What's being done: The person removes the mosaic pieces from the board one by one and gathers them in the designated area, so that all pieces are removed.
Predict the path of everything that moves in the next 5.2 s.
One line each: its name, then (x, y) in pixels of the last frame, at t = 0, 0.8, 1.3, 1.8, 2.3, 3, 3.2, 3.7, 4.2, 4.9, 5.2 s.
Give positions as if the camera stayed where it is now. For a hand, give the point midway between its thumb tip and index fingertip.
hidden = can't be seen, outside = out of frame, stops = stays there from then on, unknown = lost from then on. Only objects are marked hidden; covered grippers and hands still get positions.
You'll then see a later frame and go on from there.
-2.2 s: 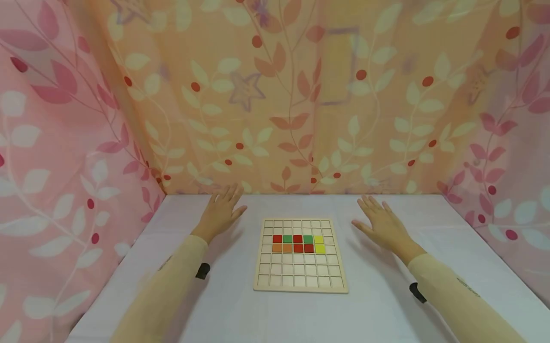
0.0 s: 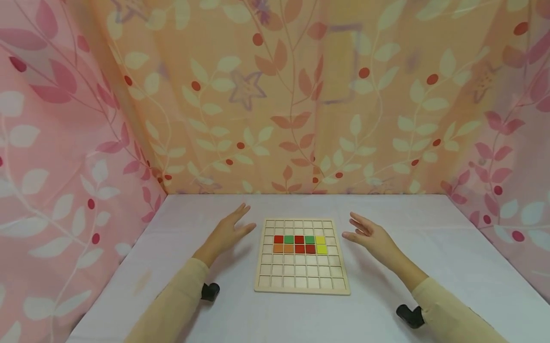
left hand: (251, 217) (257, 217) (259, 221) (261, 226) (261, 233) (261, 239) stops
right hand: (347, 223) (336, 224) (332, 226) (329, 229) (327, 234) (324, 236) stops

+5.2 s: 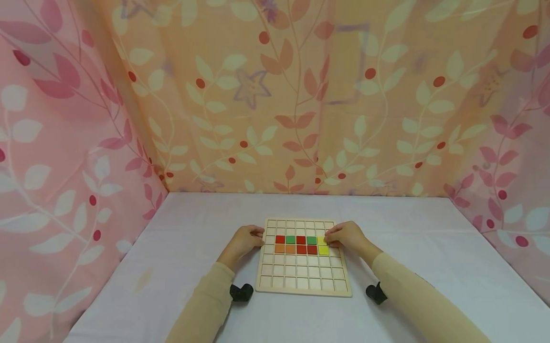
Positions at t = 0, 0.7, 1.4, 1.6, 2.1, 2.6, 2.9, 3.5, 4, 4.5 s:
yellow square mosaic tile: (321, 240) (321, 240) (337, 234) (342, 233) (352, 235) (360, 237) stops
right hand: (324, 240) (323, 240) (340, 233) (346, 233) (355, 234) (362, 236) stops

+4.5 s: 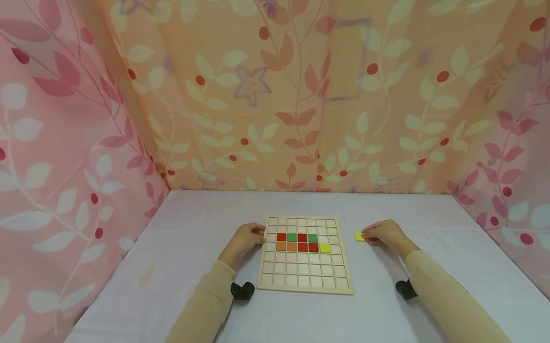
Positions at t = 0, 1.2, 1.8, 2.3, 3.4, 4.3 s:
right hand: (363, 237) (335, 229) (321, 232) (316, 234) stops

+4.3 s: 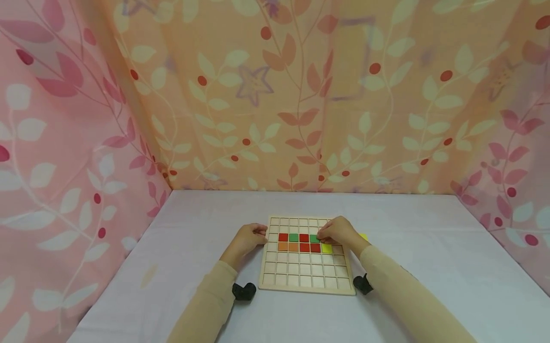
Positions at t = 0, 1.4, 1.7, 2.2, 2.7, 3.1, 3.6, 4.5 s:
green square mosaic tile: (315, 238) (320, 233) (331, 230) (348, 229) (362, 230) (372, 232) (376, 235) (376, 237)
right hand: (317, 237) (321, 231) (334, 228) (351, 227) (366, 229) (375, 231) (379, 234) (381, 235)

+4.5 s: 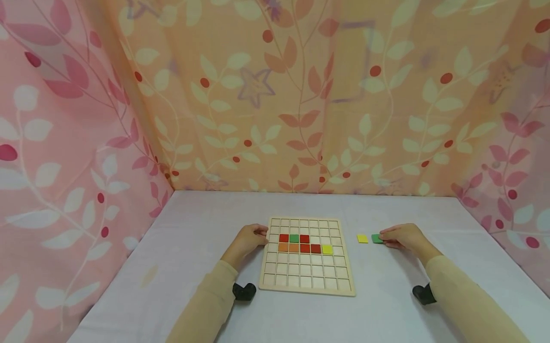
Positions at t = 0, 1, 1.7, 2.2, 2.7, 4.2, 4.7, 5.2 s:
right hand: (381, 237) (374, 226) (334, 227) (318, 230) (309, 232) (307, 236) stops

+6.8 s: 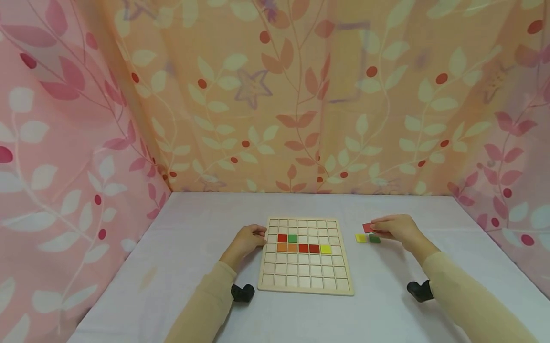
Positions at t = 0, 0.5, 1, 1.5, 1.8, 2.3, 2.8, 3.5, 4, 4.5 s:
red square mosaic tile: (368, 228) (387, 233) (390, 237) stops
right hand: (372, 226) (392, 229) (395, 236) (395, 237) (395, 237) (397, 234) (373, 225) (326, 225) (305, 230) (296, 235)

